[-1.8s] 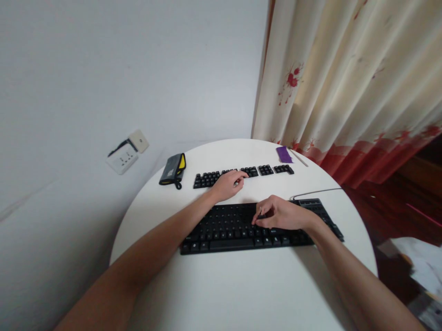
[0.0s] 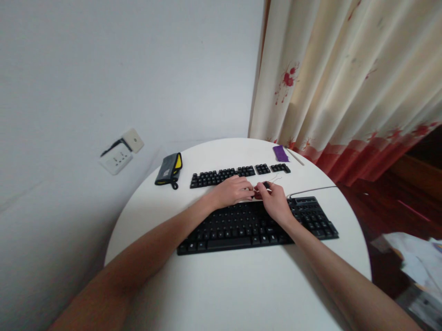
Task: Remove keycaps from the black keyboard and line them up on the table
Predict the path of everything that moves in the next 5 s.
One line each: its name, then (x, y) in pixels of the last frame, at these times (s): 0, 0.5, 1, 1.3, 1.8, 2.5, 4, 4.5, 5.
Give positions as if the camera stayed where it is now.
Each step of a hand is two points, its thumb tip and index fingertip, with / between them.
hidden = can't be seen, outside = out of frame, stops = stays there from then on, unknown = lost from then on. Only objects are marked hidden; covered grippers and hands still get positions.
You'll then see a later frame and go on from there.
wire keycap puller with black handle: (267, 186) (265, 187) (267, 186) (271, 183) (273, 180) (275, 179) (276, 179) (278, 179) (272, 190)
small black keycap: (253, 195) (252, 195) (253, 196) (250, 194) (245, 167) (245, 180) (241, 177) (234, 179) (234, 179)
left hand: (253, 199)/(254, 199) (251, 197)/(254, 197) (252, 199)/(256, 199) (251, 196)/(255, 196) (247, 171)/(246, 168) (244, 183)/(243, 180) (239, 180)/(242, 166) (242, 181)/(242, 165) (241, 175)/(246, 168)
right hand: (257, 183)/(254, 189) (256, 184)/(254, 192) (258, 183)/(255, 191) (263, 180)/(259, 188) (266, 176)/(261, 185) (268, 175)/(262, 184) (268, 174)/(263, 183) (269, 175)/(265, 183) (263, 193)/(262, 198)

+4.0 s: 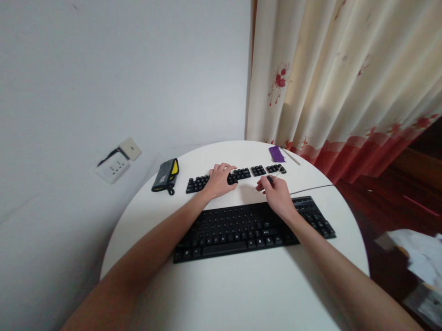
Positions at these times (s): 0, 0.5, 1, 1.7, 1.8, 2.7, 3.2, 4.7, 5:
wire keycap puller with black handle: (270, 180) (272, 181) (266, 192) (257, 208) (256, 202) (268, 180) (267, 182) (264, 185) (263, 186)
small black keycap: (231, 181) (221, 183) stops
small black keycap: hidden hidden (258, 224) (259, 225) (260, 224) (253, 189) (253, 190) stops
left hand: (236, 183)/(237, 169) (238, 184)/(238, 168) (237, 178)/(241, 171) (237, 178)/(243, 176) (237, 179)/(243, 176) (255, 193)/(254, 188) (253, 194)/(252, 187) (253, 195)/(253, 191) (253, 197)/(252, 193)
right hand: (262, 176)/(258, 185) (263, 177)/(260, 185) (256, 196)/(257, 200) (250, 217)/(256, 224) (250, 209)/(256, 221) (259, 179)/(256, 186) (257, 180)/(253, 190) (255, 184)/(250, 186) (254, 185)/(249, 188)

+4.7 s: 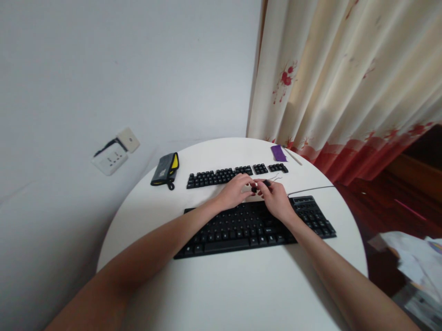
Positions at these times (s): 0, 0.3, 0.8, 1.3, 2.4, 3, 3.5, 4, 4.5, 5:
wire keycap puller with black handle: (267, 183) (266, 184) (268, 183) (271, 181) (275, 178) stops
small black keycap: (254, 189) (254, 190) (253, 189) (255, 188) (240, 179) stops
left hand: (255, 193)/(255, 189) (255, 195)/(254, 191) (256, 195)/(254, 191) (257, 192)/(259, 188) (245, 180)/(246, 181) (244, 180)/(243, 176) (243, 180)/(242, 170) (244, 180)/(242, 170) stops
right hand: (258, 182)/(252, 184) (257, 183)/(251, 186) (259, 182)/(252, 184) (263, 179)/(259, 185) (267, 175)/(261, 181) stops

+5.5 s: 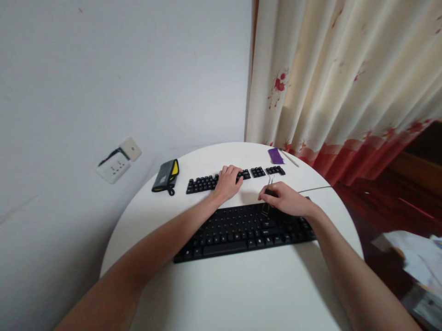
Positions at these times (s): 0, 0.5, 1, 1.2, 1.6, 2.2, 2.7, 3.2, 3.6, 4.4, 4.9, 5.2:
wire keycap puller with black handle: (269, 194) (287, 175) (284, 175) (282, 177) (276, 181) stops
wide black keycap: (267, 232) (267, 232) hidden hidden hidden hidden hidden hidden hidden (258, 179) (252, 179) (250, 181)
left hand: (242, 178)/(243, 174) (266, 216)/(272, 211) (280, 233)/(278, 227) (279, 234)/(279, 227) (278, 231)/(278, 227) (280, 229)/(277, 227) (278, 227)/(275, 226) (278, 227)/(276, 226) (276, 225)/(274, 224) (261, 182)/(264, 173) (255, 183)/(258, 178) (254, 184)/(254, 183)
right hand: (262, 198)/(260, 203) (280, 172)/(277, 183) (277, 173)/(273, 183) (275, 175)/(271, 184) (269, 179)/(266, 187) stops

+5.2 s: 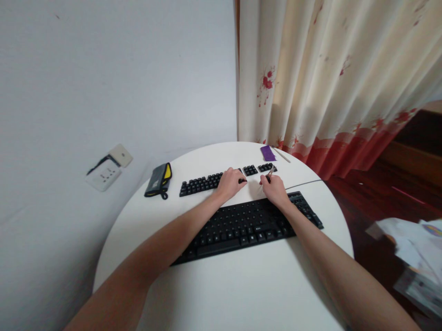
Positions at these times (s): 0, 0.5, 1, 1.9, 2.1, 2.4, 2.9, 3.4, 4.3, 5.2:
wire keycap puller with black handle: (268, 177) (268, 178) (268, 178) (268, 178) (268, 178) (268, 178) (268, 178) (268, 178) (275, 174) (318, 187)
left hand: (246, 183)/(247, 182) (245, 182)/(244, 180) (244, 180)/(243, 181) (241, 181)/(241, 172) (241, 181)/(241, 172) (241, 181)/(241, 172) (240, 181)/(241, 171) (241, 181)/(241, 171) (250, 213)/(256, 217) (246, 206)/(252, 209)
right hand: (262, 176)/(260, 184) (262, 176)/(260, 184) (262, 177)/(260, 185) (262, 177)/(260, 185) (262, 177)/(260, 185) (262, 177)/(260, 185) (262, 177)/(260, 185) (262, 177)/(260, 185) (267, 170)/(264, 179) (307, 183)/(306, 194)

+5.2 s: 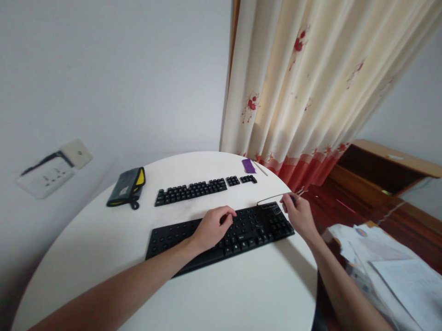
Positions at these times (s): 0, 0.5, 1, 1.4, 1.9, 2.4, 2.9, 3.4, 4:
wire keycap puller with black handle: (292, 199) (282, 210) (280, 213) (283, 210) (265, 198) (252, 203) (249, 205) (251, 204) (247, 204)
small black keycap: hidden hidden hidden hidden (250, 210) (236, 212) (235, 215) (231, 212) (230, 207)
left hand: (231, 216)/(237, 219) (231, 217)/(236, 220) (231, 217)/(237, 220) (231, 217)/(237, 220) (236, 211)/(239, 203) (236, 213)/(237, 208) (236, 214)/(235, 210) (236, 217)/(234, 208) (232, 210)/(231, 204)
right hand: (284, 194)/(283, 205) (274, 207)/(274, 215) (273, 210)/(272, 218) (275, 205)/(274, 217) (254, 193)/(251, 204) (243, 198)/(239, 208) (241, 201)/(237, 211) (244, 199)/(239, 207) (241, 202)/(235, 205)

